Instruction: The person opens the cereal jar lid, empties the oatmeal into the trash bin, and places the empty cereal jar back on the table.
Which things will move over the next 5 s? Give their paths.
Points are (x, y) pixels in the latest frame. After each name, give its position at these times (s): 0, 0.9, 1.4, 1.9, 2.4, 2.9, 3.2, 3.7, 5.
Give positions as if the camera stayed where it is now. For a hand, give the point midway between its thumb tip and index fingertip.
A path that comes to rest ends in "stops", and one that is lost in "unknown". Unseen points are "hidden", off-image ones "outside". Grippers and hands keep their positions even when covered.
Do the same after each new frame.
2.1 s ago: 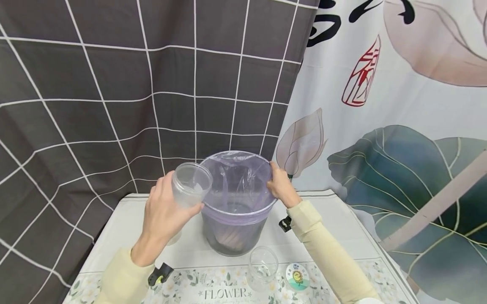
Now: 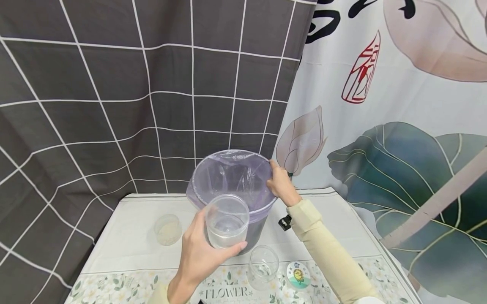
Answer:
empty clear plastic container: (227, 222) (235, 234) (230, 245) (227, 254) (228, 261) (229, 265) (230, 265) (232, 268) (233, 271)
left hand: (232, 225) (241, 237) (236, 248) (234, 256) (234, 265) (235, 270) (236, 271) (237, 273) (237, 278)

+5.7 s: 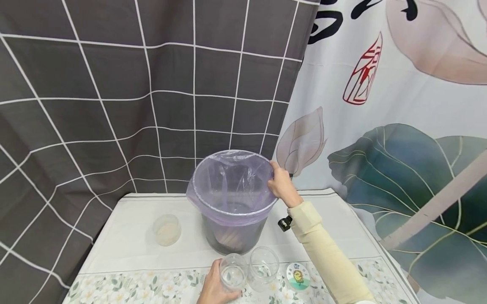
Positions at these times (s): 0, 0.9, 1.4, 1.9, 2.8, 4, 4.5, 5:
clear oatmeal jar: (167, 231) (167, 231) (167, 231) (167, 231) (168, 230) (174, 237) (185, 247) (194, 256)
translucent jar lid: (166, 226) (166, 226) (166, 226) (166, 226) (167, 226) (174, 234) (185, 242) (196, 251)
left hand: (236, 279) (236, 279) (229, 283) (193, 263) (165, 232) (175, 239) (187, 248) (195, 258)
right hand: (275, 171) (275, 162) (290, 178) (285, 211) (284, 241) (278, 248) (275, 249) (272, 250)

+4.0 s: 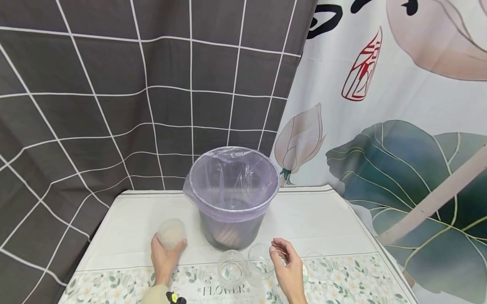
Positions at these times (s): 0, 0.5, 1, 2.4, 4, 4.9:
clear oatmeal jar: (172, 235) (183, 244) (192, 254) (239, 270) (235, 276) (226, 290)
translucent jar lid: (171, 231) (183, 240) (194, 249) (250, 259) (245, 267) (238, 287)
left hand: (172, 237) (185, 245) (193, 255) (252, 267) (249, 274) (237, 293)
right hand: (276, 245) (273, 246) (270, 247) (243, 248) (233, 262) (228, 296)

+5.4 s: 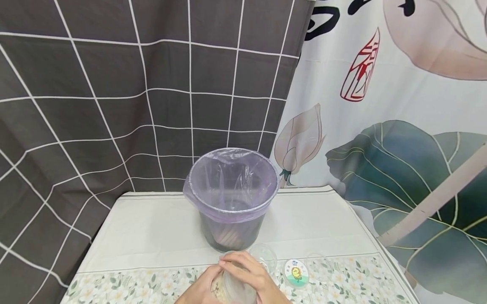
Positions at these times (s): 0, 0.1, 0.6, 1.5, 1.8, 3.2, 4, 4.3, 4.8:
clear oatmeal jar: (226, 289) (226, 287) (232, 283) (229, 280) (229, 280) (222, 272) (214, 264) (210, 260) (208, 256)
translucent jar lid: (239, 286) (240, 283) (241, 270) (239, 271) (239, 271) (271, 242) (283, 230) stops
left hand: (241, 288) (241, 280) (245, 278) (241, 276) (240, 277) (228, 271) (220, 264) (216, 260) (214, 257)
right hand: (231, 287) (229, 280) (233, 260) (229, 264) (229, 265) (268, 232) (283, 222) (285, 223) (287, 227)

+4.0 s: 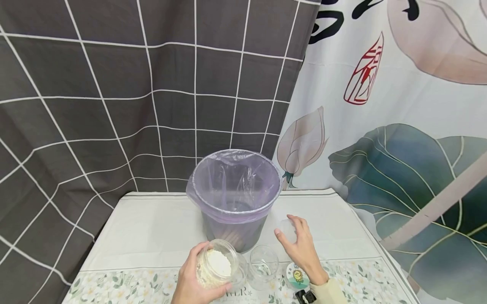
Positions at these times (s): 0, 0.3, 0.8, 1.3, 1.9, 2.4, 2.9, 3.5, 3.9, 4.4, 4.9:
clear oatmeal jar: (216, 264) (212, 260) (210, 256) (206, 249) (198, 240) (195, 235) (196, 229) (196, 222) (195, 218) (196, 211) (199, 206)
translucent jar lid: (285, 232) (286, 231) (288, 233) (289, 235) (291, 239) (294, 243) stops
left hand: (222, 264) (218, 261) (216, 257) (211, 250) (203, 240) (200, 235) (200, 229) (200, 221) (199, 218) (200, 210) (203, 206)
right hand: (286, 224) (287, 225) (289, 229) (290, 231) (293, 236) (297, 241) (298, 244) (296, 244) (293, 242) (293, 244) (293, 240)

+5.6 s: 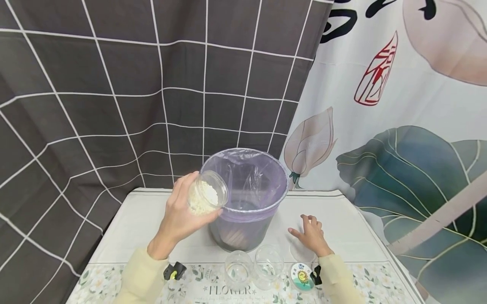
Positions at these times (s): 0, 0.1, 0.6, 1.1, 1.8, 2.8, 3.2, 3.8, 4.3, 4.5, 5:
clear oatmeal jar: (207, 193) (207, 192) (207, 187) (209, 184) (210, 181) (210, 177) (209, 176) (211, 175) stops
left hand: (210, 194) (210, 192) (212, 187) (215, 184) (216, 182) (215, 177) (214, 177) (216, 175) stops
right hand: (300, 223) (300, 221) (301, 212) (299, 204) (300, 194) (298, 174) (295, 169) (287, 162) (277, 157) (274, 160) (279, 167)

